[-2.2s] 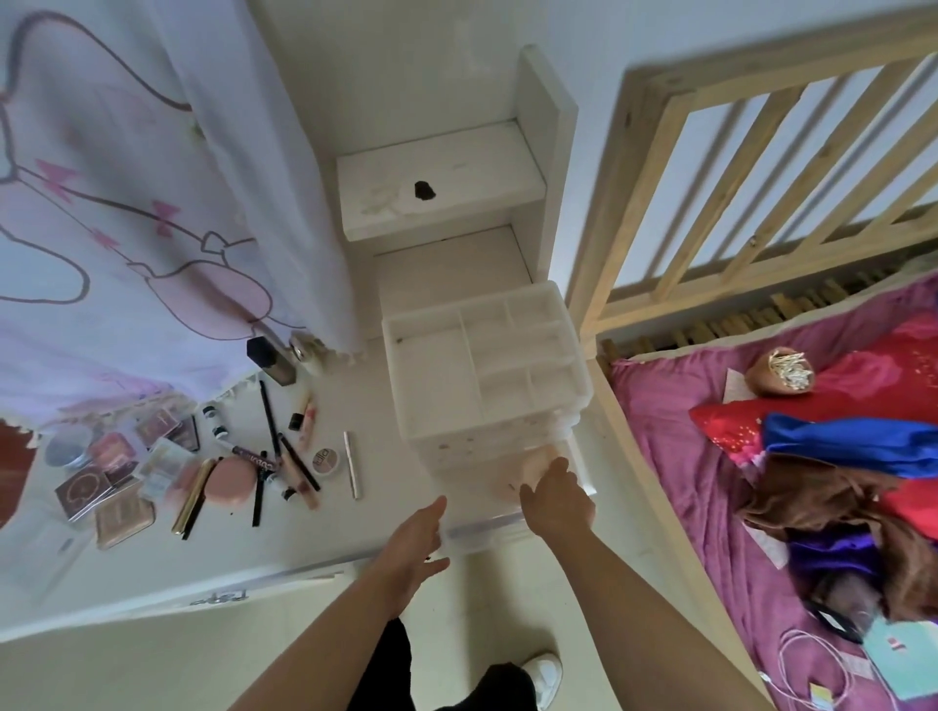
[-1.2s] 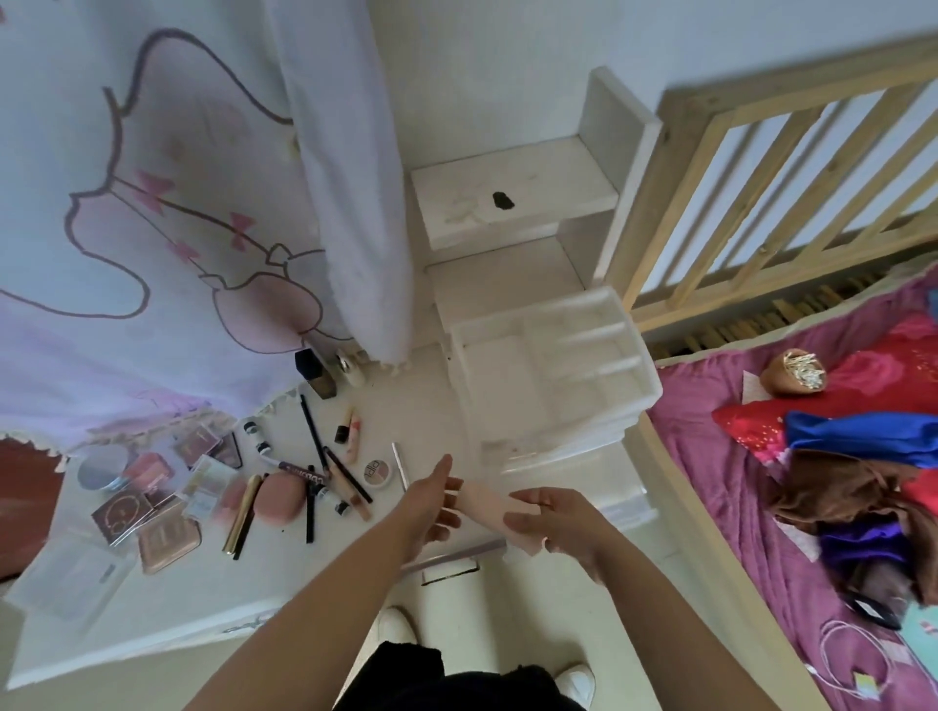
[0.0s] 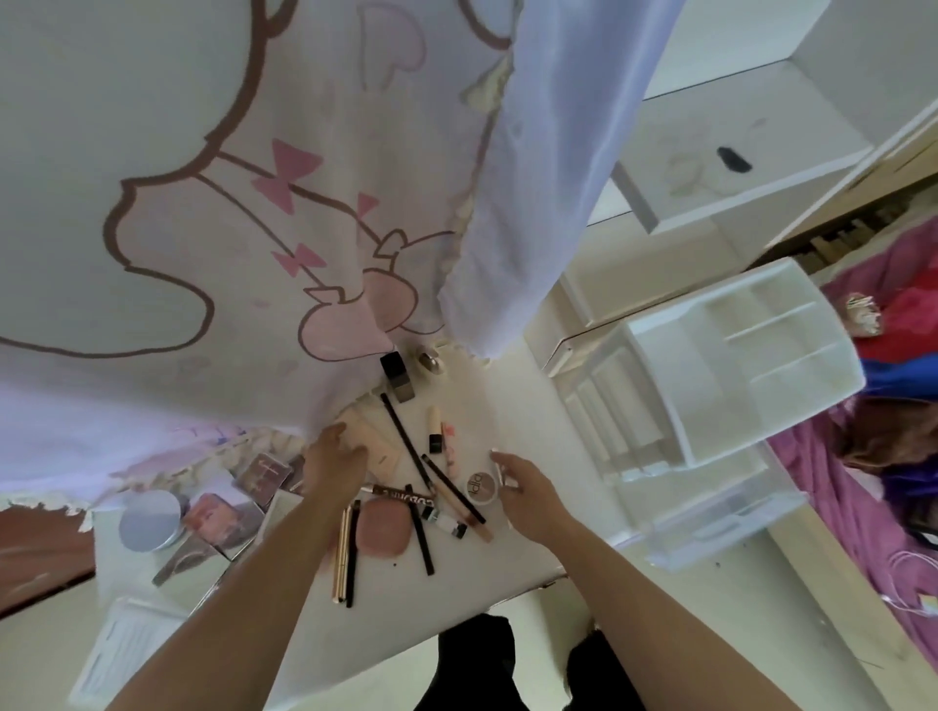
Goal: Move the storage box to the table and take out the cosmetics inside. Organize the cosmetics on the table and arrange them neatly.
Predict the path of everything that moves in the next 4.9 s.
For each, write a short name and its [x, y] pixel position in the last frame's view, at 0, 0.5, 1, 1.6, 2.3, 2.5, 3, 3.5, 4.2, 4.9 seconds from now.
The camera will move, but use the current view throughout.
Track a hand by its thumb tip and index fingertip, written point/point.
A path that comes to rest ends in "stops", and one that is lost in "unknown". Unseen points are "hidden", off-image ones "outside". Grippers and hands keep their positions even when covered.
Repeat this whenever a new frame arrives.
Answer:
peach cosmetic tube: [369, 444] [383, 428] stops
clear plastic storage box drawer: [714, 513] [714, 513] [703, 468] [707, 437] [707, 437] [707, 437] hidden hidden hidden hidden
gold mascara: [342, 554] [342, 554] [342, 554] [342, 554] [342, 554] [342, 554] [362, 522] [319, 518] [319, 523] [233, 480]
left hand: [361, 455]/[343, 424] [598, 418]/[543, 362] [752, 458]/[704, 391] [774, 465]/[724, 391] [435, 596]/[387, 535] [371, 583]/[339, 538] [352, 558]/[347, 561] [289, 527]/[299, 511] [264, 517]/[280, 505] [86, 494]/[136, 444]
right hand: [505, 492]/[493, 463] [680, 490]/[675, 477] [753, 511]/[751, 503] [739, 502]/[724, 505] [560, 542]/[545, 519] [488, 543]/[475, 522] [423, 560]/[416, 550] [343, 492]/[351, 516] [344, 508]/[344, 519] [303, 504]/[293, 478]

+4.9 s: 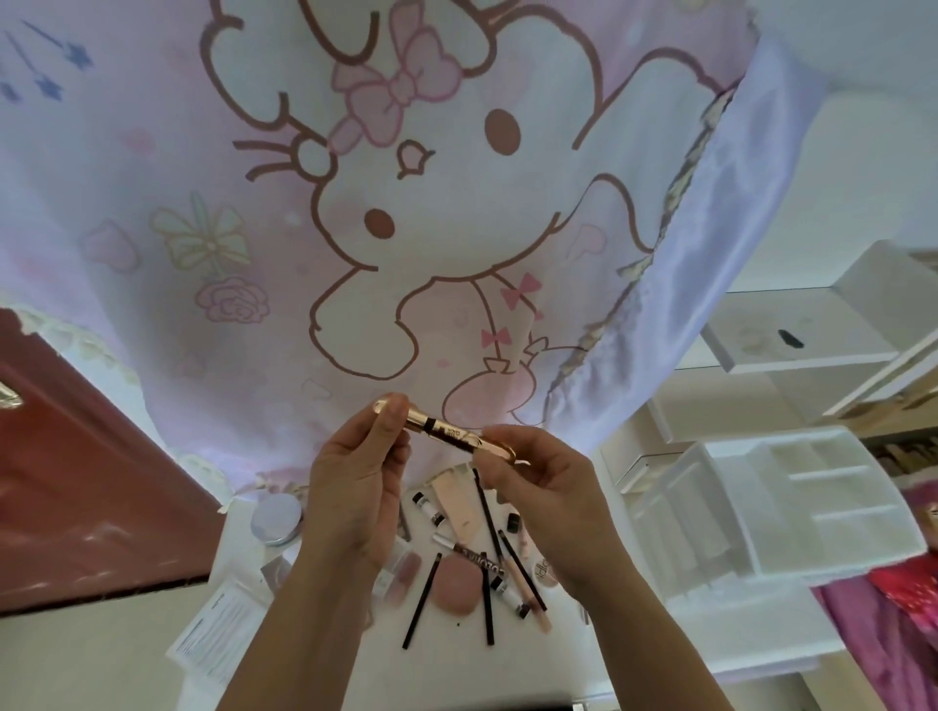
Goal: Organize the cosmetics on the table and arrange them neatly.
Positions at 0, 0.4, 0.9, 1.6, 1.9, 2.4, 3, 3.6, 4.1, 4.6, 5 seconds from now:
gold mascara: [447, 431] [456, 442] [498, 441] [526, 424] [548, 462] [600, 507] [613, 489] stops
slim silver makeup pen: [581, 565] [581, 565] [581, 565] [581, 565] [581, 565] [581, 565] [581, 565] [581, 565] [552, 542] [521, 508] [511, 509]
left hand: [401, 406]/[408, 398] [407, 416]/[414, 404] [448, 410]/[452, 402] [500, 394]/[496, 390] [534, 423]/[533, 424] [594, 462]/[579, 476] [609, 454]/[603, 459] [576, 488]/[565, 487] [522, 508]/[511, 502] [501, 472]/[504, 457] [486, 466]/[491, 464]
right hand: [483, 452]/[480, 437] [485, 471]/[494, 426] [516, 479]/[535, 424] [575, 450]/[571, 440] [574, 500]/[575, 482] [612, 539]/[615, 526] [629, 531]/[624, 516] [591, 567]/[618, 552] [564, 570]/[561, 566] [543, 502]/[517, 540] [538, 503]/[511, 534]

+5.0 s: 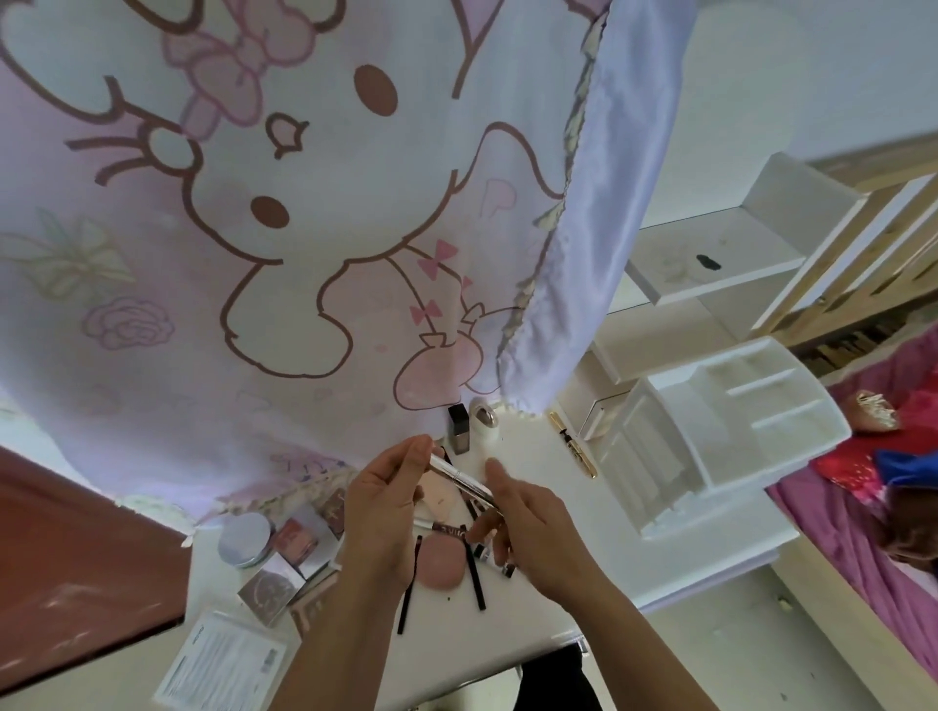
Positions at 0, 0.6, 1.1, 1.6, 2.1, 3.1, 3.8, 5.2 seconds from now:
slim silver makeup pen: [462, 479] [467, 470] [474, 467] [462, 467] [528, 482] [564, 444] stops
pink lip gloss tube: [497, 487] [497, 487] [497, 487] [497, 487] [497, 487] [497, 487] [497, 487] [474, 486]
left hand: [427, 443]/[435, 440] [409, 426]/[417, 423] [417, 421]/[423, 418] [401, 416]/[406, 414] [494, 439]/[489, 451] [545, 417]/[543, 412] [447, 550]/[442, 541] [458, 469]/[463, 461]
right hand: [483, 467]/[466, 503] [459, 498]/[476, 475] [485, 493]/[495, 480] [478, 490]/[482, 462] [567, 511]/[564, 497] [591, 484]/[579, 471] [503, 495]/[516, 505] [498, 479]/[488, 488]

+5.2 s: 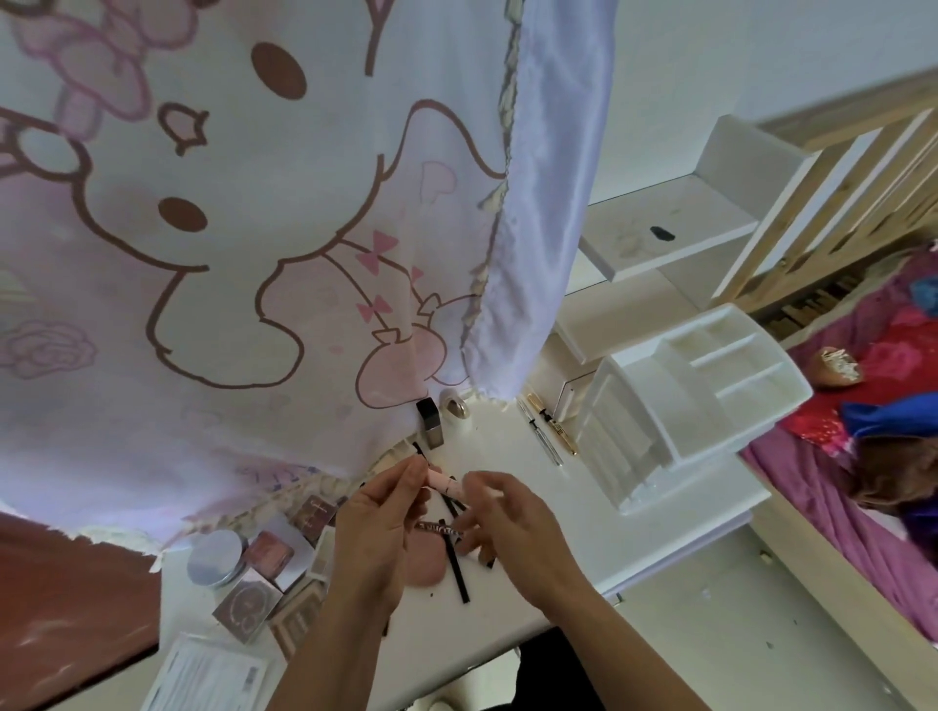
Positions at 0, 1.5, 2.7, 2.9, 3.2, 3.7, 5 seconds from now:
pink lip gloss tube: [444, 484] [471, 475] [478, 460] [487, 463] [491, 469] [469, 433] [565, 433]
left hand: [422, 470]/[429, 461] [328, 393]/[330, 389] [448, 479]/[438, 465] [460, 496]/[459, 476] [487, 513]/[500, 487] [486, 447]/[485, 444] [511, 428]/[506, 424]
right hand: [462, 478]/[456, 487] [468, 476]/[475, 516] [512, 436]/[499, 425] [512, 430]/[503, 408] [506, 431]/[503, 423] [528, 450]/[521, 441] [568, 439]/[565, 444]

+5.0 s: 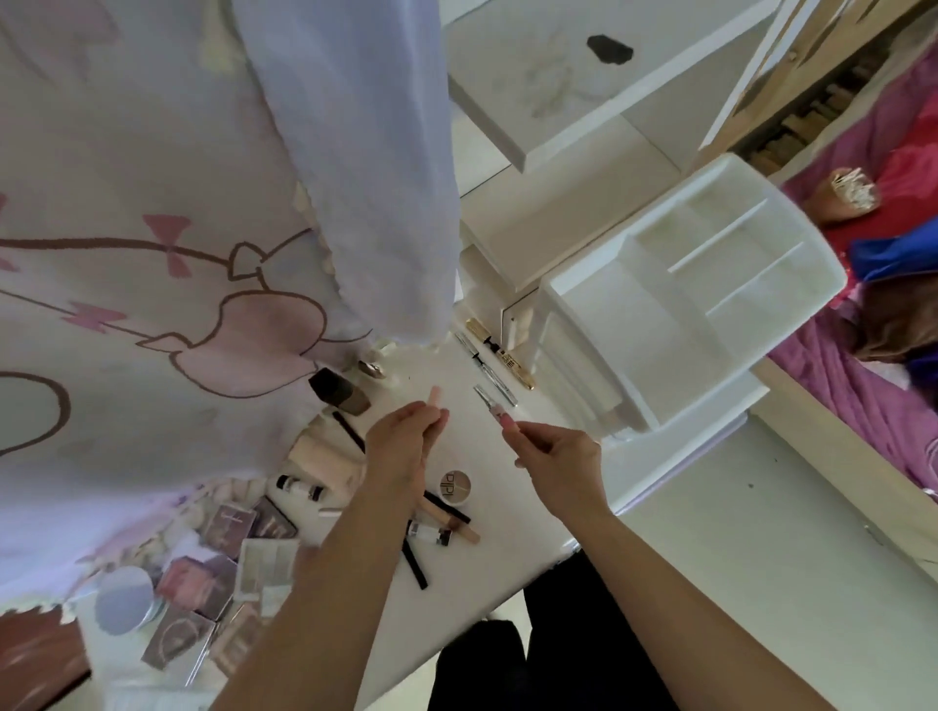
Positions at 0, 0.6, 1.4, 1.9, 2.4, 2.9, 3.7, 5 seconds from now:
pink lip gloss tube: [501, 416] [488, 397] [462, 412] stops
small round concealer pot: [454, 487] [454, 487] [454, 487] [460, 502] [360, 530] [322, 569] [274, 601] [427, 520]
clear round concealer lid: [454, 485] [454, 485] [454, 485] [459, 501] [366, 529] [329, 565] [282, 600] [518, 511]
left hand: [441, 413]/[433, 409] [465, 376]/[459, 388] [414, 464]/[420, 457] [373, 554]/[378, 529] [332, 532]/[367, 526] [291, 568]/[341, 564] [234, 600]/[294, 581] [434, 549]/[414, 514]
right hand: [507, 420]/[505, 424] [489, 405]/[495, 423] [467, 478]/[463, 460] [442, 523]/[456, 484] [365, 569]/[362, 502] [316, 616]/[316, 541] [255, 662]/[259, 561] [499, 543]/[520, 493]

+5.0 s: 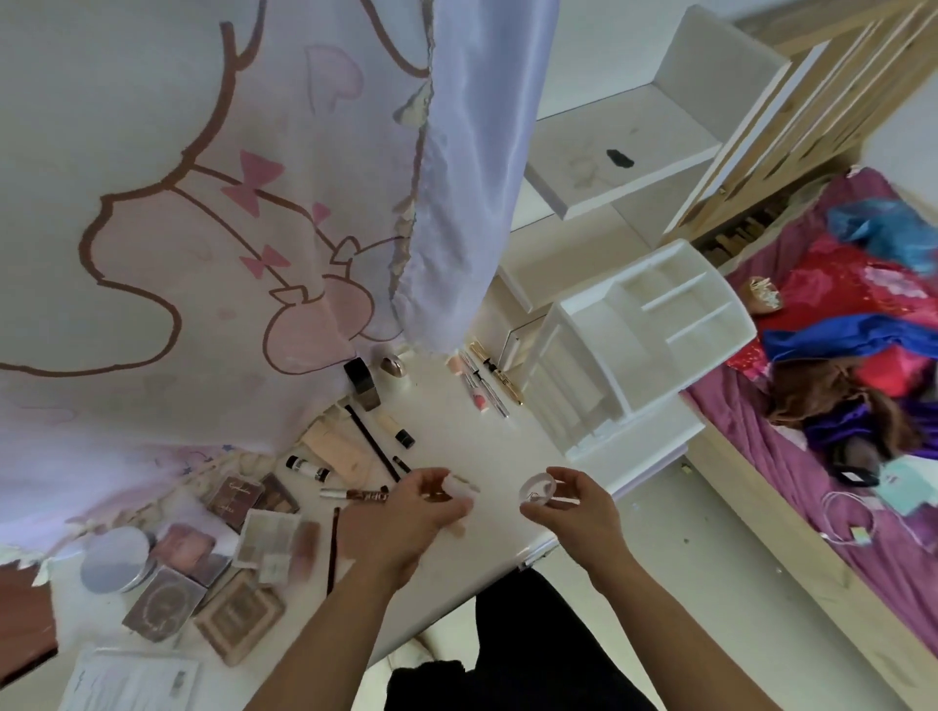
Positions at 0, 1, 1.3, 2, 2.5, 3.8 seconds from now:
small round concealer pot: [459, 488] [564, 459] stops
clear round concealer lid: [538, 490] [578, 489] stops
peach makeup pencil: [465, 518] [465, 518] [465, 518] [448, 510] [402, 443] [342, 434]
left hand: [471, 504]/[451, 478] [544, 459]/[542, 470] [437, 507]/[442, 507] [405, 530]/[406, 527] [363, 426]/[380, 411] [286, 414]/[302, 417]
right hand: [525, 508]/[543, 472] [589, 511]/[608, 503] [503, 515]/[511, 501] [453, 526]/[451, 521] [437, 443]/[407, 490] [399, 449]/[377, 461]

